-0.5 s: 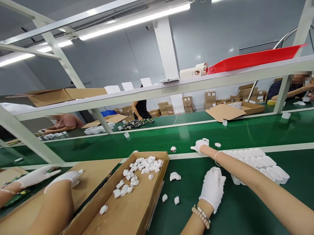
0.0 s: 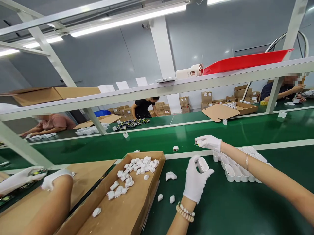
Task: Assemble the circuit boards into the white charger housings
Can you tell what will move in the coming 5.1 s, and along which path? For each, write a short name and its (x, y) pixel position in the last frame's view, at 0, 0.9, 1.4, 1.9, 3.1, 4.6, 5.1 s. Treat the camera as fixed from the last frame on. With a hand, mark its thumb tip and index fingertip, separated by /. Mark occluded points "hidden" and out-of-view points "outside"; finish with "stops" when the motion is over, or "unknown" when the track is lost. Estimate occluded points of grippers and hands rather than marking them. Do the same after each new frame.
white charger housing: (203, 165) (222, 165) (224, 167) (227, 174) (224, 195) (219, 136) (229, 138)
white charger housing: hidden (220, 152) (220, 152) (220, 152) (220, 152) (217, 155) (207, 175)
circuit board with white padding: (197, 142) (218, 171) (216, 175) (218, 182) (219, 200) hidden hidden
circuit board with white padding: hidden (175, 143) (175, 143) (175, 143) (175, 143) (175, 143) (205, 148)
left hand: (209, 170)/(199, 157) (205, 169)/(208, 169) (208, 170)/(212, 172) (206, 169)/(215, 175) (235, 212)/(229, 207) (218, 166)/(217, 155) (213, 170)/(211, 166)
right hand: (196, 141)/(194, 140) (224, 177)/(217, 162) (222, 182)/(224, 187) (218, 192)/(214, 184) (220, 197)/(211, 186) (211, 137)/(213, 138) (196, 146)/(199, 146)

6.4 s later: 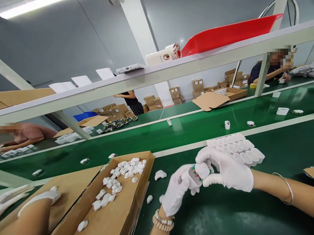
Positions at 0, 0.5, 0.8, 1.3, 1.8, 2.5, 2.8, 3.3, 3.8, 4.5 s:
white charger housing: (193, 178) (193, 181) (192, 182) (193, 183) (195, 185) (193, 194) (195, 195) (200, 195) (204, 197) (207, 200)
circuit board with white padding: (201, 171) (198, 177) (198, 179) (198, 180) (198, 183) (197, 191) (198, 193) (199, 195) (204, 197) (206, 200)
left hand: (188, 177)/(197, 168) (188, 181)/(197, 172) (188, 183)/(197, 173) (188, 184)/(197, 174) (190, 182)/(198, 174) (209, 194)/(207, 182) (198, 181)/(204, 195) (205, 193)/(209, 189) (213, 185)/(216, 192) (215, 193)/(215, 191)
right hand: (201, 184)/(200, 166) (206, 187)/(204, 187) (205, 188)/(205, 187) (205, 189)/(202, 192) (202, 190)/(202, 195) (201, 207)/(193, 194) (200, 212)/(183, 176) (201, 195)/(192, 178) (204, 190)/(202, 192) (205, 197)/(205, 194)

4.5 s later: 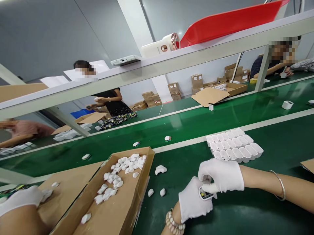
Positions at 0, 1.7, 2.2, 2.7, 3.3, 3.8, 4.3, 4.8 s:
white charger housing: (206, 193) hidden (223, 124) stops
white charger housing: (225, 155) (217, 163) (199, 168) (188, 163) (188, 165) (186, 166) (186, 168) (189, 171)
circuit board with white padding: (168, 138) (168, 138) (191, 132) (192, 129) (195, 163) (192, 166) (191, 168) (194, 172)
left hand: (214, 186)/(214, 184) (216, 166)/(219, 166) (203, 175)/(202, 169) (192, 166)/(187, 154) (192, 166)/(183, 153) (190, 167)/(184, 156) (191, 169)/(186, 157) (196, 174)/(186, 156)

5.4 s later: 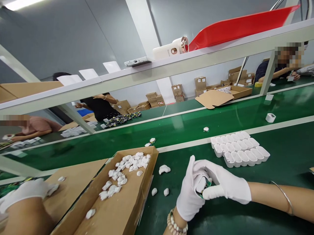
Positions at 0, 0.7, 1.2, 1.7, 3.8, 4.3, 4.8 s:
white charger housing: (199, 185) (207, 191) (207, 187) (214, 190) (230, 123) stops
white charger housing: (229, 159) (229, 159) (229, 159) (229, 159) (199, 166) (195, 162) (196, 164)
circuit board with white padding: (202, 185) (204, 192) (203, 189) (209, 191) hidden hidden hidden
circuit board with white padding: (153, 140) (153, 140) (153, 140) (153, 140) hidden (205, 142) (204, 162)
left hand: (204, 179)/(191, 156) (211, 191)/(192, 161) (213, 188)/(191, 155) (217, 194)/(197, 158) (204, 170)/(201, 171) (194, 164)/(192, 152) (199, 167)/(196, 155)
right hand: (203, 201)/(192, 174) (209, 211)/(193, 186) (207, 205)/(193, 183) (208, 185)/(203, 188) unknown

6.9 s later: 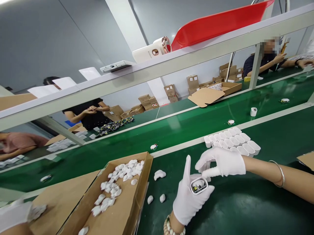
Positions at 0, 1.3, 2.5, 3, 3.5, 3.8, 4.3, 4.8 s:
white charger housing: (199, 186) (204, 189) (211, 121) (217, 123) stops
white charger housing: (208, 142) (208, 142) (209, 141) (193, 168) (184, 166) (183, 171) (187, 178) (187, 179)
circuit board with white padding: (154, 147) (154, 147) (154, 147) (192, 136) (182, 138) (182, 166) (191, 177) (191, 178)
left hand: (211, 185)/(186, 156) (214, 191)/(191, 157) (211, 149)/(210, 142) (198, 168)/(195, 171) (190, 167)/(184, 155) (180, 165)/(185, 155) (182, 174)/(190, 164) (183, 174)/(190, 165)
right hand: (201, 179)/(196, 172) (200, 189)/(199, 183) (202, 127)/(204, 126) (191, 135)/(194, 135) (182, 131)/(183, 133) (198, 162)/(187, 144) (201, 183)/(200, 182) (198, 179)/(200, 187)

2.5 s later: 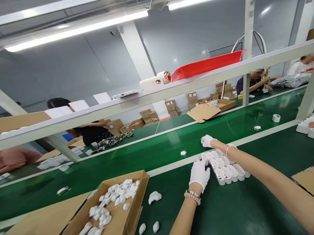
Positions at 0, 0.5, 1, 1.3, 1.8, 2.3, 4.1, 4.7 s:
white charger housing: (205, 159) (189, 188) (179, 186) (177, 192) (180, 199) (180, 200) (180, 219) (187, 222)
circuit board with white padding: (184, 153) (189, 152) (185, 151) (191, 171) (188, 195) (187, 196) (190, 214) (193, 221)
left hand: (208, 167)/(207, 159) (195, 189)/(191, 192) (186, 187)/(181, 174) (175, 185)/(181, 174) (177, 195)/(185, 183) (178, 195)/(186, 186) unknown
right hand: (199, 143)/(201, 142) (188, 152)/(192, 151) (179, 148)/(180, 149) (192, 182)/(183, 163) (195, 205)/(194, 203) (191, 201)/(193, 210) outside/(174, 193) outside/(175, 205)

